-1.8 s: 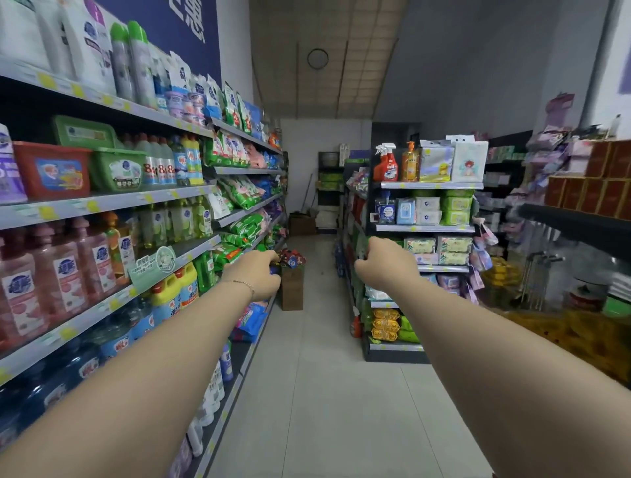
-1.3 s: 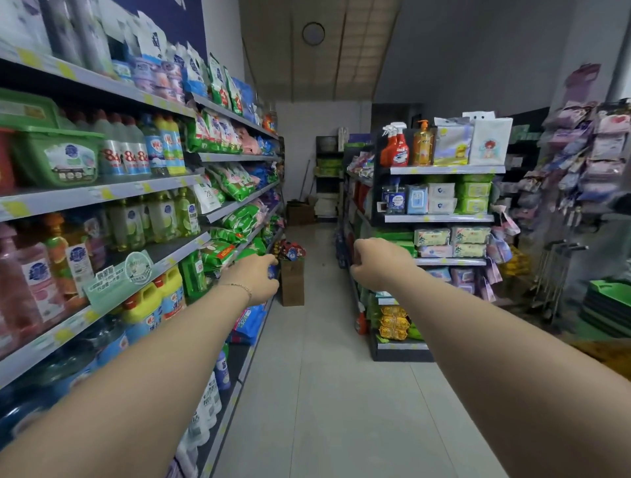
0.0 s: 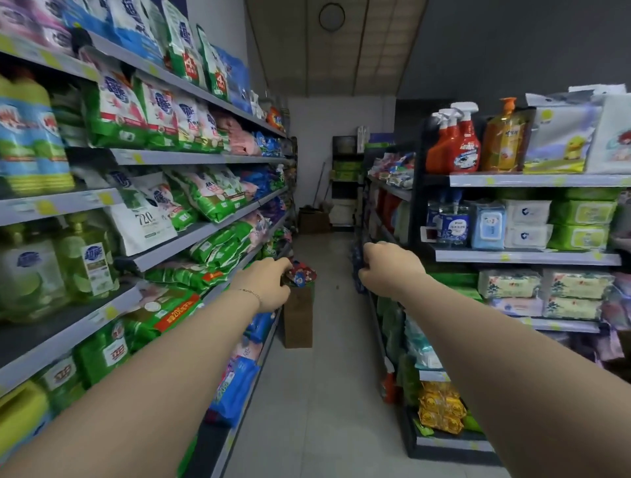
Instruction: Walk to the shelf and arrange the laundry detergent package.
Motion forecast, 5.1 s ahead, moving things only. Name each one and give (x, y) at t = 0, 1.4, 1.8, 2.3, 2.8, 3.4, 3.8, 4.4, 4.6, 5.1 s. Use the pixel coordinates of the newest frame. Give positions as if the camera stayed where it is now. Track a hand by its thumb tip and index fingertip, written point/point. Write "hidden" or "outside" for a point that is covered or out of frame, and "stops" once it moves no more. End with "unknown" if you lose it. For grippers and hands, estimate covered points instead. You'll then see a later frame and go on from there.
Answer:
left hand: (287, 282)/(291, 262) (315, 206)/(317, 199) (318, 202)/(319, 196) (318, 194)/(320, 189) (327, 194)/(329, 189) (338, 190)/(339, 185) (336, 189)/(337, 186) (334, 188)/(336, 185) (334, 188)/(337, 185) (337, 182)/(339, 179)
right hand: (362, 266)/(367, 260) (340, 200)/(344, 197) (341, 196)/(343, 194) (336, 188)/(338, 185) (345, 188)/(346, 185) (350, 187)/(352, 186) (349, 186)/(351, 184) (347, 182)/(349, 180) (348, 181)/(350, 180) (351, 175)/(353, 175)

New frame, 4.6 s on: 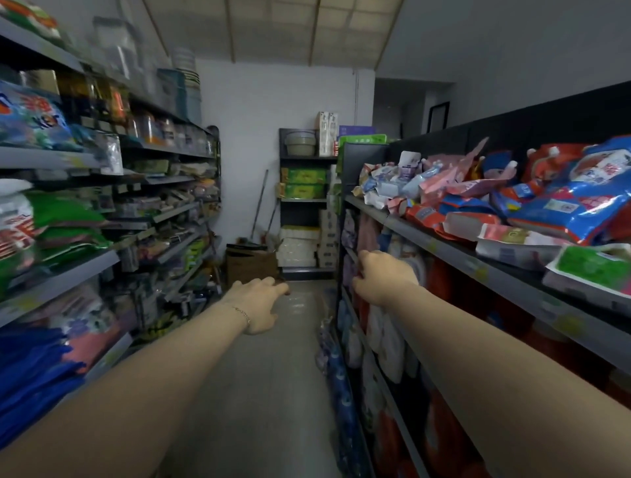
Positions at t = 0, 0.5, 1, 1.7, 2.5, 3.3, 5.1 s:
white and yellow Comfort pouch: hidden hidden hidden hidden hidden (354, 179) (367, 182)
left hand: (279, 311)/(291, 285) (291, 244)/(297, 230) (285, 227)/(285, 222) (290, 212)/(292, 209) (312, 199)/(313, 197) (332, 193)/(336, 191) (372, 185)/(375, 186)
right hand: (354, 274)/(362, 264) (346, 220)/(351, 218) (329, 213)/(332, 211) (321, 200)/(325, 198) (334, 187)/(336, 186) (346, 186)/(349, 185) (355, 188)/(360, 184)

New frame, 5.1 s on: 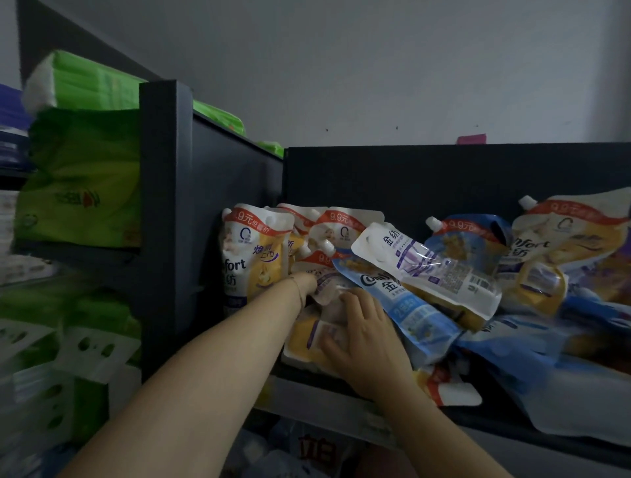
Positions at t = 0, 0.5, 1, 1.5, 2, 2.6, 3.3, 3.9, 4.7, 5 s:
white and yellow Comfort pouch: (327, 283) (334, 235) (322, 260) (308, 272) stops
white pouch with purple label: (320, 343) (320, 343) (320, 343) (338, 368) (331, 352) (346, 348) (370, 334) (303, 269) (253, 270) (251, 271)
blue Comfort pouch: (404, 309) (404, 309) (404, 309) (404, 309) (392, 306) (379, 303) (414, 284) (353, 331) (384, 344) (389, 336)
left hand: (312, 284)/(308, 284) (309, 222)/(319, 239) (304, 276)/(304, 252) (360, 379)/(349, 346) (381, 382)/(374, 370) (369, 351)/(357, 340) (367, 309)/(356, 302) (268, 243)/(262, 254) (266, 317)/(269, 292) (286, 324)/(289, 305)
right hand: (323, 328)/(333, 300) (324, 332)/(337, 321) (321, 327)/(336, 318) (343, 349)/(351, 346) (401, 389)/(403, 368) (427, 376)/(415, 357) (388, 282)/(394, 287) (344, 298)/(401, 235) (286, 323)/(289, 310) (335, 331)/(339, 319)

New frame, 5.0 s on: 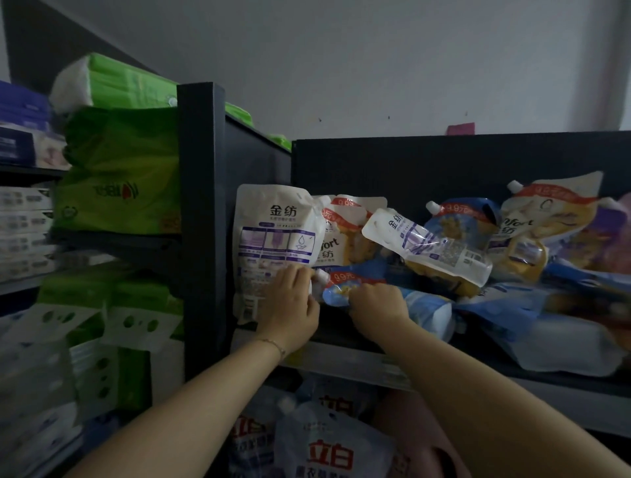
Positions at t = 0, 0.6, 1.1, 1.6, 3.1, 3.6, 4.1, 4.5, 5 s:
blue Comfort pouch: (399, 304) (392, 267) (405, 271) (408, 267) (412, 268) (414, 270) (415, 270) (407, 269) (361, 261)
left hand: (311, 296)/(314, 280) (384, 294)/(382, 265) (350, 271)/(324, 251) (372, 271)/(343, 229) (368, 234)/(358, 224) (367, 290)/(376, 243) (372, 289)/(370, 237) (360, 286)/(361, 275) (338, 302)/(332, 307)
right hand: (352, 302)/(354, 292) (394, 257)/(402, 276) (400, 293)/(425, 305) (399, 293)/(424, 307) (400, 295)/(425, 306) (399, 295)/(424, 306) (399, 294)/(423, 305) (393, 289)/(406, 291) (343, 316)/(342, 314)

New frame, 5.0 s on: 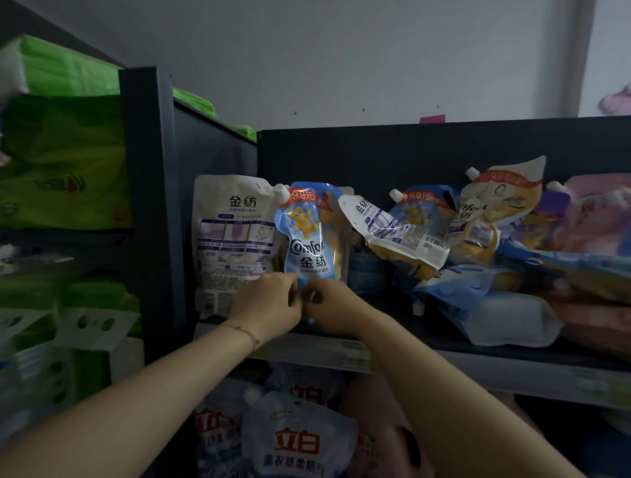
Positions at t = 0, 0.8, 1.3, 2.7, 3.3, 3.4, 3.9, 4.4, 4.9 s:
blue Comfort pouch: (311, 246) (329, 242) stops
white and yellow pouch with purple label: (396, 235) (395, 234) (370, 235) (368, 244) stops
blue Comfort pouch: (461, 285) (461, 285) (461, 285) (460, 276) (464, 242) (457, 238) (454, 198) (408, 258) (417, 252)
cream and yellow Comfort pouch: (495, 207) (495, 207) (495, 207) (495, 207) (495, 207) (495, 207) (495, 207) (495, 207) (512, 238)
left hand: (299, 290)/(293, 296) (365, 213)/(370, 233) (348, 174)/(352, 187) (420, 280)/(420, 275) (425, 207)/(432, 205) (421, 193)/(431, 188) (436, 200)/(389, 183) (444, 272)/(383, 227) (434, 271)/(379, 234)
right hand: (305, 304)/(305, 303) (383, 296)/(391, 299) (387, 298)/(397, 306) (499, 271)/(487, 255) (504, 222)/(494, 230) (502, 209)/(491, 219) (504, 153)/(498, 180) (407, 220)/(402, 236) (427, 285)/(443, 291)

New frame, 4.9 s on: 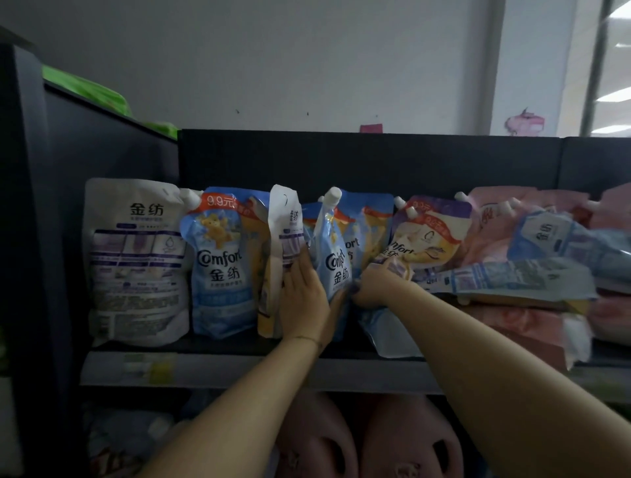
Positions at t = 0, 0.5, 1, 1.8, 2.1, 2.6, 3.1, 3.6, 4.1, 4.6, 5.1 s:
blue Comfort pouch: (335, 261) (330, 260) (326, 260) (328, 259) (328, 260) (323, 255) (322, 245) (324, 254) stops
blue Comfort pouch with pale base: (390, 333) (390, 333) (390, 333) (389, 317) (392, 316) (351, 288) (361, 300) (362, 319) (371, 319) (363, 289) (368, 276)
cream and yellow Comfort pouch: (416, 246) (410, 249) (403, 246) (422, 264) stops
left hand: (352, 280)/(300, 243) (343, 281)/(302, 260) (336, 277)/(297, 257) (345, 280)/(302, 257) (344, 278)/(304, 259) (330, 270)/(305, 260) (380, 283)/(333, 264) (411, 315)/(368, 298) (407, 313)/(379, 298) (391, 346)/(355, 318) (364, 324)/(352, 291)
right hand: (349, 291)/(366, 296) (383, 273)/(381, 278) (403, 255)/(407, 273) (354, 283)/(362, 279) (369, 269)/(373, 272) (370, 236)/(378, 254) (352, 227)/(369, 249) (391, 116)/(386, 134) (365, 231)/(373, 245) (349, 225)/(363, 251) (358, 271)/(384, 276)

